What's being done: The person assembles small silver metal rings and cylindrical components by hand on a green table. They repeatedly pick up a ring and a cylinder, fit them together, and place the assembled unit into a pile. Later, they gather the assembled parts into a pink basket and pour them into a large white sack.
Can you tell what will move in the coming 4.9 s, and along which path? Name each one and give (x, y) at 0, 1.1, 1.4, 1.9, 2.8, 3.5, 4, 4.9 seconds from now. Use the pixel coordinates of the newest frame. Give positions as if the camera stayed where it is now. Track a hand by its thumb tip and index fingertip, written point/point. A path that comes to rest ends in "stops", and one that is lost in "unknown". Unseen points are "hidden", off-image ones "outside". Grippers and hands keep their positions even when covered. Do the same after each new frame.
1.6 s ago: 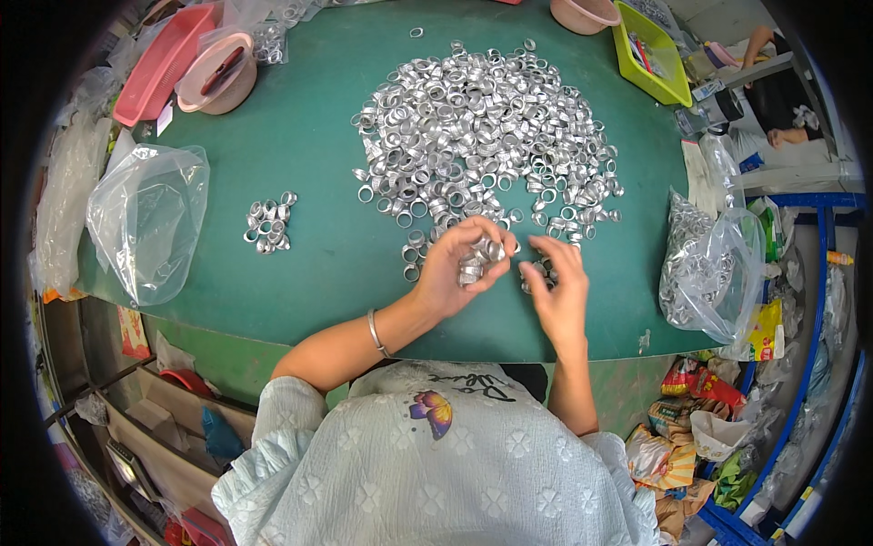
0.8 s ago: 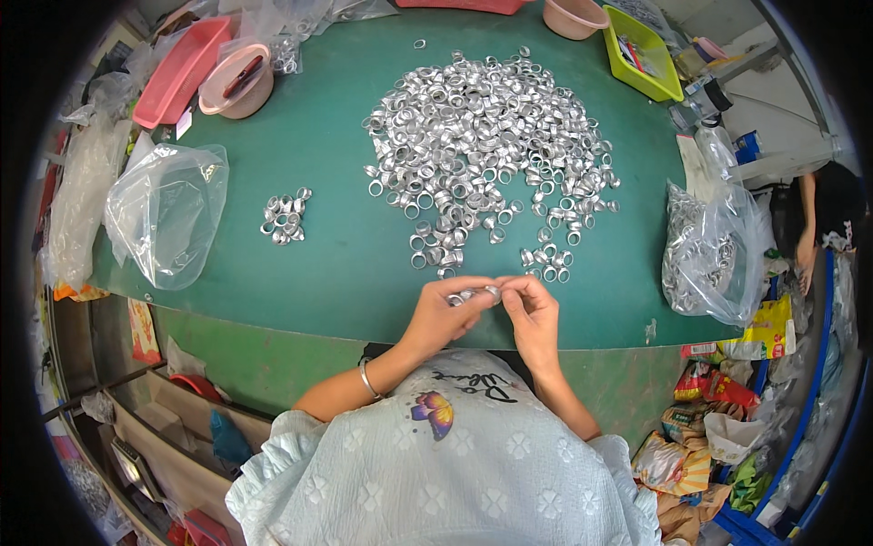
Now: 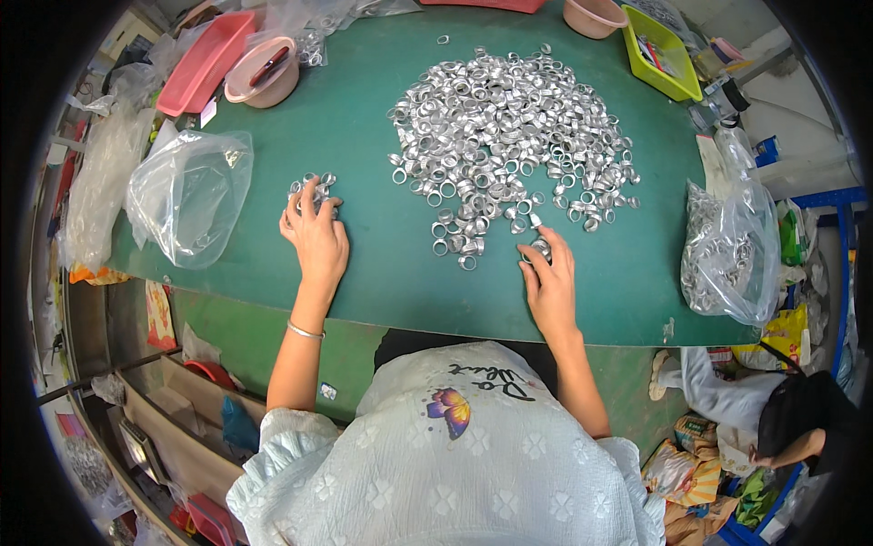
silver ring: hidden (600, 274) (578, 283) (572, 294) (568, 293) (568, 293) (587, 300) (555, 303)
silver ring: hidden hidden hidden (601, 275) (593, 299) (579, 297) (582, 292) (563, 292)
left hand: (329, 220)/(334, 205) (449, 305)/(471, 289) (438, 299)/(455, 285) (507, 284)/(518, 271) (503, 303)/(511, 294) (507, 316)/(516, 293) (531, 303)/(548, 278) (543, 325)/(555, 280)
right hand: (524, 267)/(528, 247) (531, 317)/(537, 297) (576, 294)/(586, 276) (573, 304)/(582, 284) (592, 308)/(600, 295) (575, 308)/(586, 291) (572, 299)/(580, 283) (573, 298)/(560, 285)

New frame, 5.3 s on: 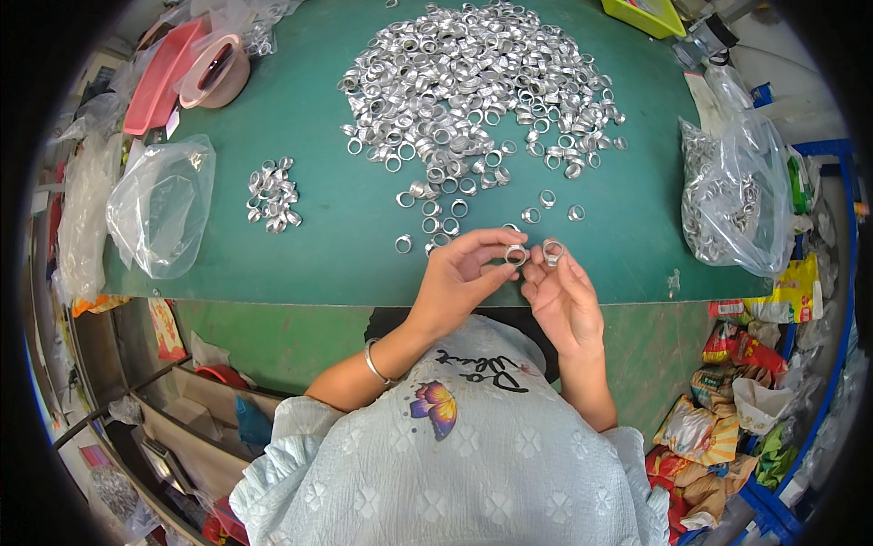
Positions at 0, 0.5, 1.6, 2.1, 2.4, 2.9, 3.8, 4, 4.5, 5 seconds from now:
silver ring: (516, 255) (509, 265) (507, 279) hidden hidden hidden hidden hidden hidden hidden
silver ring: (552, 253) (538, 267) (525, 273) hidden hidden hidden hidden hidden hidden hidden
silver ring: (576, 213) (576, 213) (576, 213) (576, 213) (576, 213) (576, 213) (576, 213) (562, 221) (532, 237) (513, 258)
silver ring: (531, 216) (531, 216) (531, 216) (531, 216) (534, 213) (522, 263) hidden hidden hidden hidden
handful of silver rings: hidden hidden hidden (491, 281) (482, 303) (481, 299) (480, 291) (482, 297) (476, 304) (465, 276)
left hand: (512, 272)/(518, 240) (507, 277)/(514, 247) (493, 285)/(513, 244) (494, 262)/(515, 262) (501, 276)/(517, 269) (506, 261)/(519, 244) (498, 266)/(508, 262) (497, 270)/(508, 276) (492, 272)/(505, 263) (502, 275)/(501, 241)
right hand: (564, 257)/(546, 245) (560, 265)/(530, 262) (529, 280)/(518, 255) (518, 272)/(523, 251) (536, 225)/(545, 201) (517, 279)/(519, 250) (571, 230)/(582, 206) (557, 230)/(564, 210) (522, 242)/(524, 221) (530, 257)/(507, 245)

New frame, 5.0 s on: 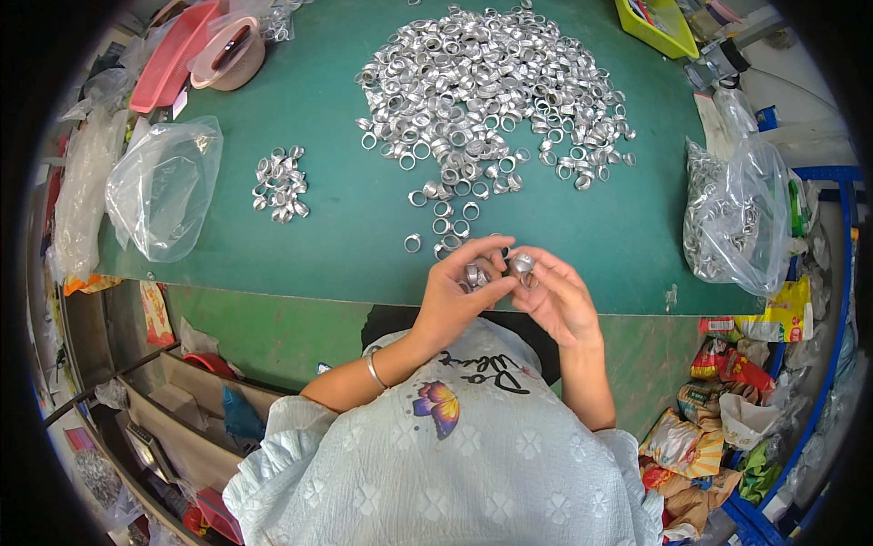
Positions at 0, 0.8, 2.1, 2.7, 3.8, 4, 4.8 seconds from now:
handful of silver rings: (473, 278) (474, 307) (469, 279) (465, 302) (302, 198) (262, 176) hidden
left hand: (511, 280)/(511, 246) (494, 269)/(513, 261) (494, 266)/(503, 246) (467, 268)/(484, 279) (315, 183)/(312, 180) (276, 168)/(271, 163) (384, 215)/(377, 192)
right hand: (538, 264)/(516, 250) (527, 287)/(530, 256) (516, 266)/(517, 241) (508, 261)/(507, 248) (459, 204)/(456, 154) (471, 198)/(467, 165) (498, 204)/(498, 191)

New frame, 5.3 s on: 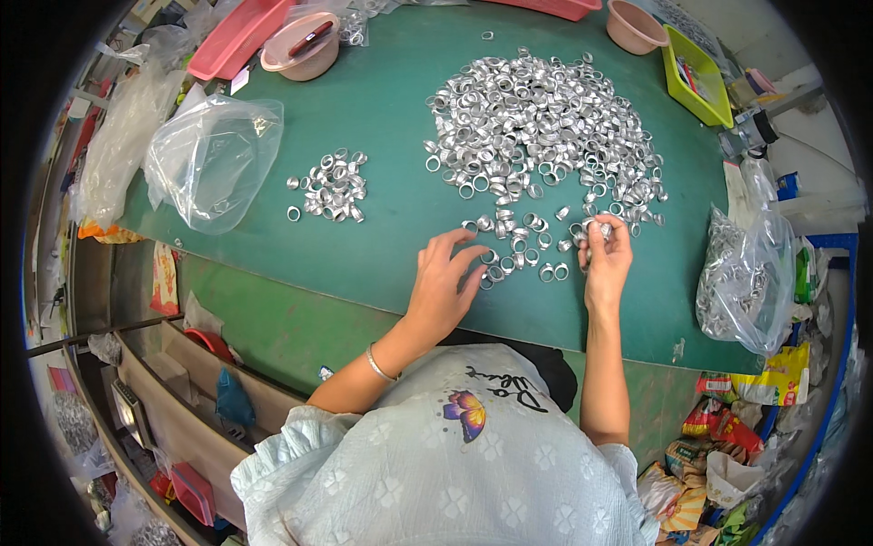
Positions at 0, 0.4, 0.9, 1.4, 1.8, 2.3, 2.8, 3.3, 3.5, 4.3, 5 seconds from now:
handful of silver rings: (597, 232) (599, 244) (542, 279) (564, 290) (558, 302) (564, 294) (537, 313) (493, 308) (486, 316) (501, 301) (500, 304)
silver ring: hidden hidden (518, 271) (512, 279) (509, 302) (508, 303) hidden hidden hidden hidden hidden
silver ring: hidden hidden hidden hidden hidden hidden hidden (583, 245) (585, 252) (559, 305) hidden
left hand: (480, 272)/(485, 251) (483, 273)/(489, 251) (521, 287)/(529, 259) (493, 267)/(525, 274) (506, 282)/(530, 287) (513, 304)/(531, 288) (528, 327)/(539, 295) (499, 290)/(520, 302) (504, 296)/(519, 303) (519, 278)/(535, 284) (507, 283)/(526, 292)
right hand: (588, 224)/(591, 220) (590, 238)/(590, 233) (549, 278)/(540, 266) (552, 295)/(562, 275) (543, 307)/(557, 288) (552, 297)/(543, 280) (541, 306)/(525, 315) (581, 251)/(591, 237) (589, 253)/(593, 247) (574, 291)/(565, 279) (583, 255)/(594, 237)

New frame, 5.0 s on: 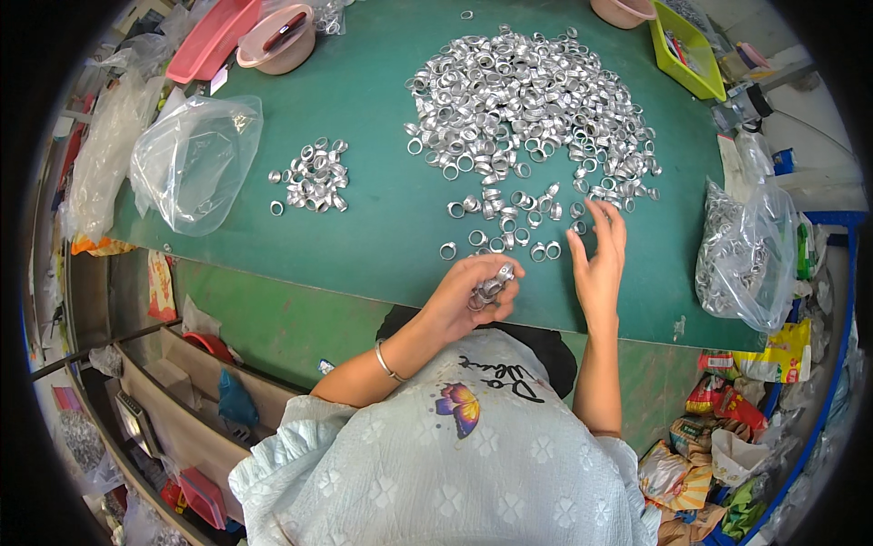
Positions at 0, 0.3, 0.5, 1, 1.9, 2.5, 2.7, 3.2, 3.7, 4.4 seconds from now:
handful of silver rings: (491, 287) (481, 286) (480, 290) (495, 276) (492, 298) (493, 303) (485, 304) (485, 304) (492, 287) (486, 300)
silver ring: (578, 227) (578, 221) (588, 225) (532, 289) (543, 286) hidden hidden hidden hidden hidden
silver ring: hidden hidden hidden hidden hidden hidden (543, 233) (576, 232) (537, 271) (533, 285)
left hand: (497, 265)/(517, 274) (486, 277)/(512, 253) (492, 269)/(513, 253) (524, 275)/(537, 261) (503, 252)/(525, 279) (507, 267)/(519, 281) (500, 266)/(509, 288) (505, 268)/(520, 269) (512, 263)/(527, 255) (520, 284)/(531, 282)
right hand: (576, 233)/(587, 214) (572, 227)/(581, 211) (582, 233)/(584, 219) (548, 272)/(534, 263) (552, 276)/(543, 275) (541, 256)/(552, 219) (533, 257)/(545, 232) (570, 243)/(575, 234) (536, 281)/(535, 262) (525, 293)/(534, 267)

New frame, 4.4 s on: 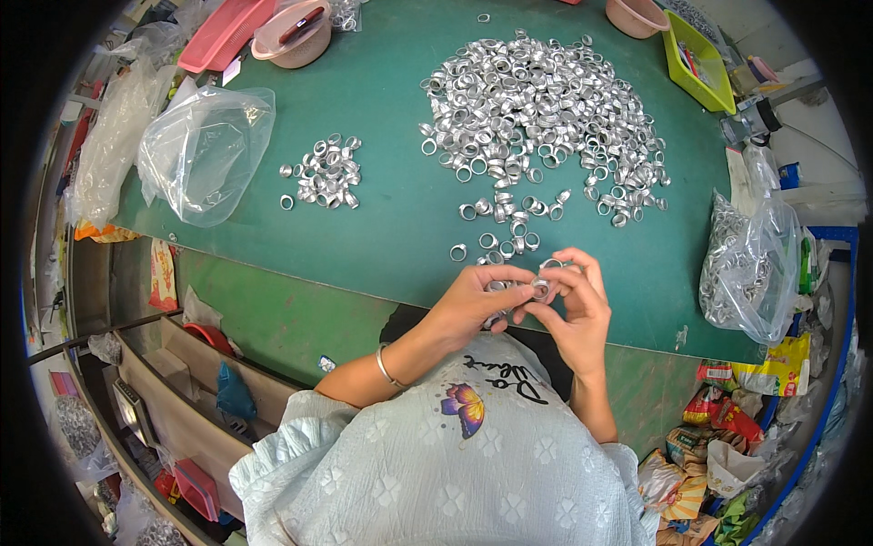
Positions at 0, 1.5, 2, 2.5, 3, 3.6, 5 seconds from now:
handful of silver rings: (495, 303) (371, 203) (291, 176) hidden hidden hidden hidden
silver ring: hidden hidden hidden hidden (527, 230) (558, 243) (537, 262)
left hand: (529, 288)/(540, 287) (391, 200)/(389, 181) (298, 161)/(294, 155) (278, 165)/(278, 155) (310, 122)/(310, 106) (318, 139)/(319, 129) (496, 253)/(500, 261)
right hand: (533, 298)/(544, 271) (556, 285)/(578, 254) (530, 267)/(562, 222) (508, 267)/(526, 203) (521, 256)/(527, 229) (549, 235)/(553, 228) (546, 261)/(536, 244)

